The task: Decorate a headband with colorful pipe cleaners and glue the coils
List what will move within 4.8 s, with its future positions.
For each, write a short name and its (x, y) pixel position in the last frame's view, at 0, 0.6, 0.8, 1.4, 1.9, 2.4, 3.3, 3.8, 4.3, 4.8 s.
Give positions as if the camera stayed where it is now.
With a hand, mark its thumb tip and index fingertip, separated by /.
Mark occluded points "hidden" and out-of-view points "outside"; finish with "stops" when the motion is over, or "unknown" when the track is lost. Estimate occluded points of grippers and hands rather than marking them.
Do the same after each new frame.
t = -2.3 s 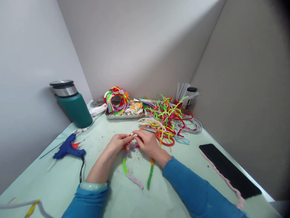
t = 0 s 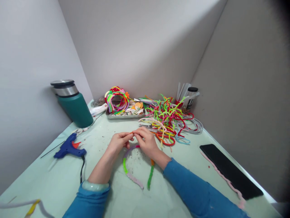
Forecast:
orange pipe cleaner: (133, 133) (132, 130) (131, 130) (129, 132) (135, 143) (143, 148) (141, 147) (131, 137) (141, 142) (138, 159)
left hand: (134, 135)/(134, 137) (131, 131)/(132, 132) (131, 132)/(132, 133) (129, 131)/(129, 131) (137, 137)/(136, 141) (138, 137)/(137, 143) (136, 136)/(140, 140) (130, 129)/(132, 128) (134, 133)/(135, 135) (134, 134)/(135, 135)
right hand: (136, 134)/(132, 134) (137, 134)/(132, 130) (137, 134)/(133, 131) (134, 137)/(130, 134) (136, 135)/(134, 136) (136, 135)/(133, 135) (137, 134)/(138, 137) (132, 138)/(134, 142) stops

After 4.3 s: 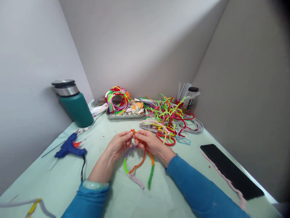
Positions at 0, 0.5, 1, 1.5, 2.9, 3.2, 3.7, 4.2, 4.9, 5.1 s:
orange pipe cleaner: (141, 142) (139, 159) (140, 159) (143, 144) (135, 138) (135, 141) (135, 139) stops
left hand: (134, 133)/(135, 134) (134, 134)/(135, 135) (134, 134)/(136, 136) (133, 132)/(133, 134) (136, 140)/(137, 144) stops

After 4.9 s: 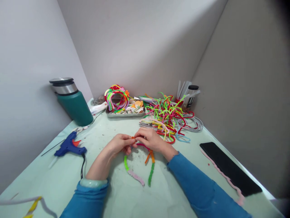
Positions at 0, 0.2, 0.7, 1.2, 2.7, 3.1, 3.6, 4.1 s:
orange pipe cleaner: (134, 138) (133, 137) (133, 135) (135, 132) (138, 149) (138, 149) (135, 139) (137, 141)
left hand: (137, 140)/(137, 144) (136, 140)/(136, 143) (137, 137)/(135, 140) (134, 134)/(133, 138) (131, 131)/(132, 132) (132, 131)/(134, 132) (137, 133)/(137, 141) (137, 134)/(139, 141)
right hand: (138, 138)/(136, 139) (138, 138)/(136, 137) (137, 135)/(137, 136) (139, 132)/(138, 135) (136, 135)/(130, 131) (136, 133)/(130, 129) (137, 131)/(133, 130) (137, 132)/(137, 136)

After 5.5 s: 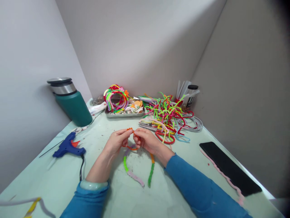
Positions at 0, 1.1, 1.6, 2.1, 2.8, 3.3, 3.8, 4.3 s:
orange pipe cleaner: (134, 133) (132, 132) (134, 135) (134, 136) stops
left hand: (133, 131)/(130, 137) (131, 130)/(130, 134) (134, 136)/(135, 139) (137, 139)/(136, 143) (135, 137)/(135, 141) (133, 133)/(135, 139) (134, 135)/(135, 141) (137, 140)/(137, 143)
right hand: (135, 133)/(136, 137) (134, 133)/(136, 134) (136, 136)/(136, 137) (137, 137)/(137, 136) (137, 136)/(136, 137) (138, 137)/(136, 138) stops

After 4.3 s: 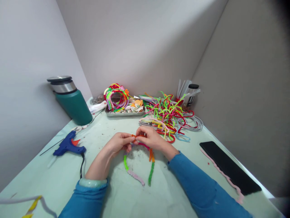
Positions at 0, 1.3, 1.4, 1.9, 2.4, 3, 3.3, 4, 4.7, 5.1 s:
orange pipe cleaner: (135, 136) (133, 135) (132, 134) (133, 133) (131, 130) (130, 129) (134, 145) (134, 146) (134, 140) (136, 140)
left hand: (137, 138)/(137, 142) (136, 138)/(134, 143) (135, 136)/(134, 141) (135, 135)/(133, 139) (134, 132)/(133, 136) (132, 130)/(132, 134) (131, 130)/(132, 132) (131, 130)/(132, 130) (132, 129)/(132, 129) (133, 129)/(135, 130)
right hand: (138, 138)/(138, 138) (137, 137)/(136, 136) (137, 136)/(136, 135) (138, 134)/(137, 135) (136, 133)/(133, 134) (135, 134)/(131, 134) (134, 133)/(129, 130) (135, 133)/(129, 131) (133, 132)/(131, 134) (133, 134)/(133, 135)

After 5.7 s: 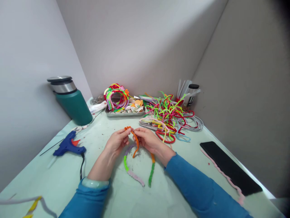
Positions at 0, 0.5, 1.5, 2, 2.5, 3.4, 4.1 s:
orange pipe cleaner: (136, 139) (133, 139) (139, 129) (139, 128) (139, 130) (138, 130) (133, 133)
left hand: (133, 130)/(133, 130) (132, 130)/(131, 133) (134, 133)/(135, 135) (135, 137)/(137, 137) (136, 138)/(138, 139) (136, 138)/(137, 139) (135, 136)/(132, 139)

